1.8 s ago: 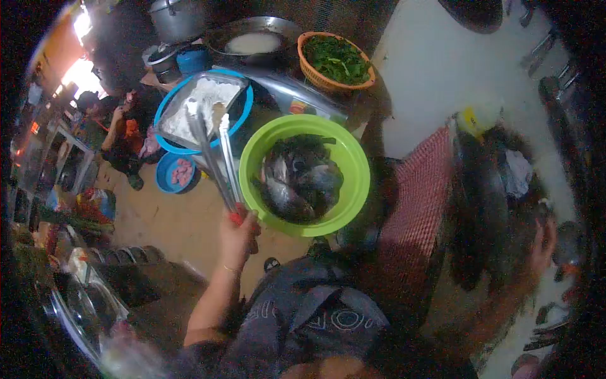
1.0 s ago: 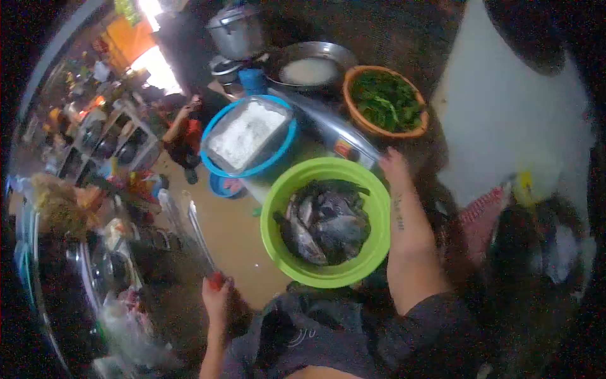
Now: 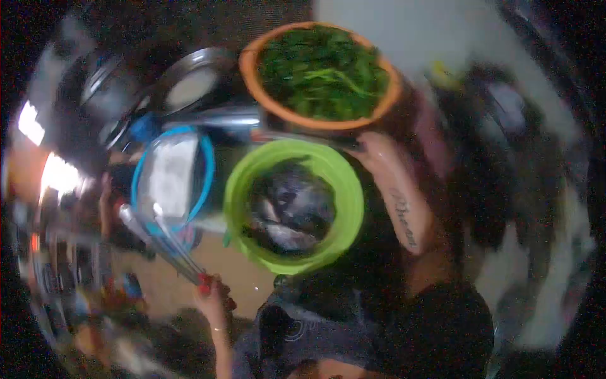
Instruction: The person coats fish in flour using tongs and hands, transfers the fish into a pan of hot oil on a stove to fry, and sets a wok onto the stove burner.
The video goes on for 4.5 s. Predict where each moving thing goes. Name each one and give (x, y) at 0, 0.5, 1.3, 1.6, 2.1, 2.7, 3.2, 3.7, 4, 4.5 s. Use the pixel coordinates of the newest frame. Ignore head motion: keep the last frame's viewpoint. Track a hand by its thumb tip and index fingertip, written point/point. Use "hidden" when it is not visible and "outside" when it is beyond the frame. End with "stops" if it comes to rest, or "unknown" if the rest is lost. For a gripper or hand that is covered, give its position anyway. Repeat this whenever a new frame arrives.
metal tongs with red handle: (170, 246) (188, 187) (214, 211) (214, 231) (211, 236) (181, 231) (138, 218) (111, 214) (117, 228) (137, 233)
orange basket of leafy greens: (320, 76) (455, 257) (499, 289) stops
whole grey fish: (289, 237) (289, 237) (289, 237) (289, 237) (265, 240) (269, 242) (197, 223) (131, 200) (140, 185) (141, 193)
left hand: (214, 277)/(209, 276) (220, 249)/(213, 244) (222, 253)/(220, 255) (223, 267)/(221, 267) (211, 276)/(206, 273) (192, 267)/(186, 261) (146, 253)/(140, 240) (121, 244)/(122, 241) (128, 256)/(129, 255) (139, 262)/(131, 257)
right hand: (358, 133)/(353, 126) (461, 333)/(462, 321) (454, 332)/(464, 325) (406, 310)/(418, 296) (289, 245)/(290, 225) (279, 249)/(283, 233) (251, 248)/(257, 235) (145, 196)/(152, 194) (148, 188)/(158, 178) (204, 204)/(207, 196)

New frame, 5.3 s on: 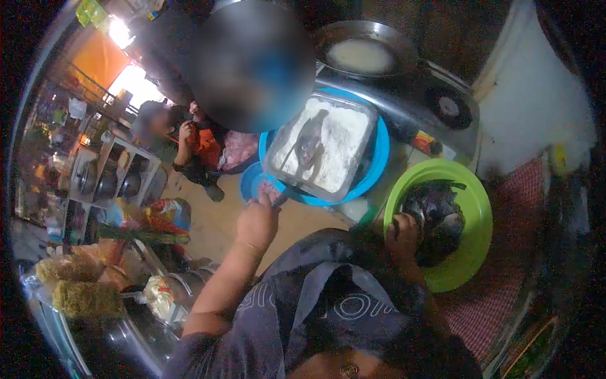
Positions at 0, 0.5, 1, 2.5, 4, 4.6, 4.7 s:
metal tongs with red handle: (287, 177) (282, 161) (279, 152) (287, 153) (281, 161) (284, 155) (288, 152)
whole grey fish: (309, 142) (298, 143) (295, 135) (327, 141) (306, 134) (302, 130) (310, 123)
left hand: (275, 212)/(262, 199) (266, 200)/(261, 187) (265, 192)/(258, 182) (273, 194)/(265, 182) (266, 202)/(259, 192) (268, 189)/(264, 184) (272, 191)/(267, 183)

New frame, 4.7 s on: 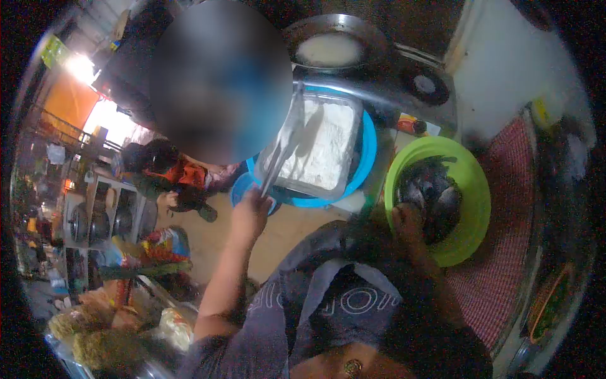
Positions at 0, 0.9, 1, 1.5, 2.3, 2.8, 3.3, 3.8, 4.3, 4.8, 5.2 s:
metal tongs with red handle: (276, 158) (275, 167) (275, 164) (298, 69) (330, 38) (328, 45) (324, 36) (403, 163) (399, 182) (396, 194) (397, 204)
whole grey fish: (293, 125) (293, 135) (294, 131) (318, 40) (337, 38) (339, 50) (334, 47) stops
left hand: (267, 200)/(260, 194) (268, 207)/(264, 199) (268, 204)/(263, 203) (284, 102)/(279, 99) (319, 51)/(316, 52) (322, 52)/(318, 50) (315, 55)/(312, 54) (387, 199)/(379, 194) (379, 216)/(372, 210) (370, 224)/(363, 218) (371, 224)/(369, 227)
right hand: (395, 212)/(397, 209) (412, 216)/(416, 209) (410, 220)/(414, 215) (427, 237)/(432, 230) (422, 252)/(431, 243) (423, 253)/(434, 243) (431, 243)/(434, 236) (429, 212)/(436, 204) (406, 204)/(414, 196) (436, 189)/(431, 188) (438, 195)/(432, 191)

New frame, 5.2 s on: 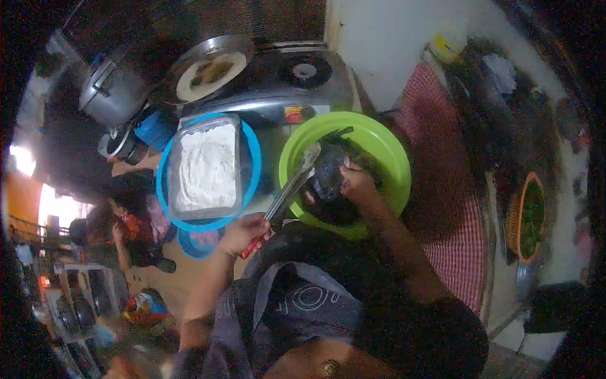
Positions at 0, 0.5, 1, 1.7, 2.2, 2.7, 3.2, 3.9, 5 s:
metal tongs with red handle: (287, 197) (297, 203) (211, 186) (183, 196) (198, 206) (187, 203) (176, 196) (176, 201) (191, 196)
whole grey fish: (329, 171) (331, 167) (227, 139) (204, 172) (204, 172) (196, 167) (188, 167) (197, 170) (200, 163)
left hand: (268, 225)/(269, 228) (276, 230)/(277, 226) (207, 234)/(205, 226) (186, 242)/(174, 238) (197, 243)/(185, 241) (187, 237)/(181, 235) (179, 238)/(177, 234) (181, 243)/(171, 240) (189, 230)/(188, 229)
right hand: (341, 170)/(336, 168) (353, 171)/(359, 162) (364, 219)/(370, 215) (347, 211)/(349, 203) (346, 215)/(349, 206) (348, 215)/(351, 211) (345, 218)/(350, 214) (347, 215)/(352, 207) (343, 219)/(349, 210)

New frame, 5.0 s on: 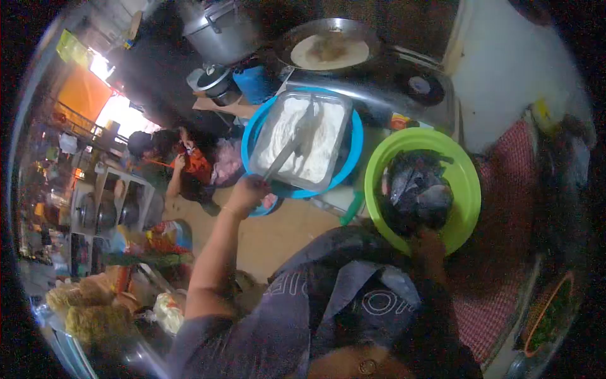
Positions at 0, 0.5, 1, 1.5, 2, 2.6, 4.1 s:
metal tongs with red handle: (283, 157) (293, 169) (289, 160) (270, 162) (284, 155) (284, 155) (277, 158)
left hand: (268, 188)/(266, 187) (276, 199)/(273, 205) (284, 184)/(286, 189) (262, 198)/(259, 198) (271, 187)/(264, 180) (266, 186)/(264, 176) (269, 192)/(264, 182)

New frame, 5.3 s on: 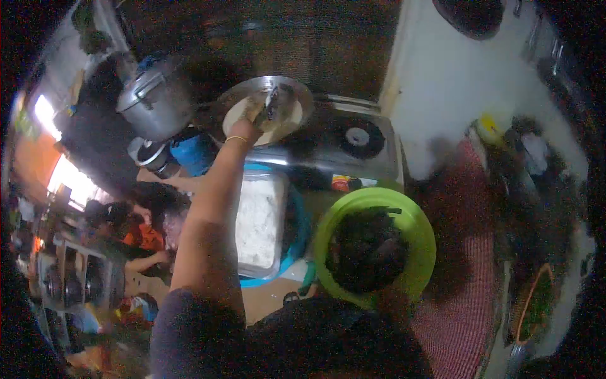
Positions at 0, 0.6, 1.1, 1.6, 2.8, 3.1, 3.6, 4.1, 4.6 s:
metal tongs with red handle: (265, 109) (281, 109) (285, 146) (330, 254) (314, 288) (319, 285) (323, 288) (266, 274) (203, 245)
whole grey fish: (279, 106) (286, 111) (269, 116) stops
whole grey fish: (389, 254) (389, 254) (389, 254) (387, 245) (383, 234) (373, 243) (367, 251) (307, 218) (241, 234)
left hand: (260, 127)/(254, 118) (279, 116)/(275, 111) (274, 181)/(269, 185) (315, 285)/(309, 278) (309, 318)/(301, 310) (313, 311)/(304, 308) (313, 310)/(309, 306) (246, 308)/(247, 292) (193, 271)/(188, 262)
right hand: (378, 302)/(383, 292) (379, 304)/(385, 293) (380, 299)/(386, 291) (403, 251)/(401, 239) (392, 235)/(382, 241) (381, 246)/(370, 250) (374, 269)/(366, 265) (384, 275)/(390, 266) (383, 293)/(386, 281)

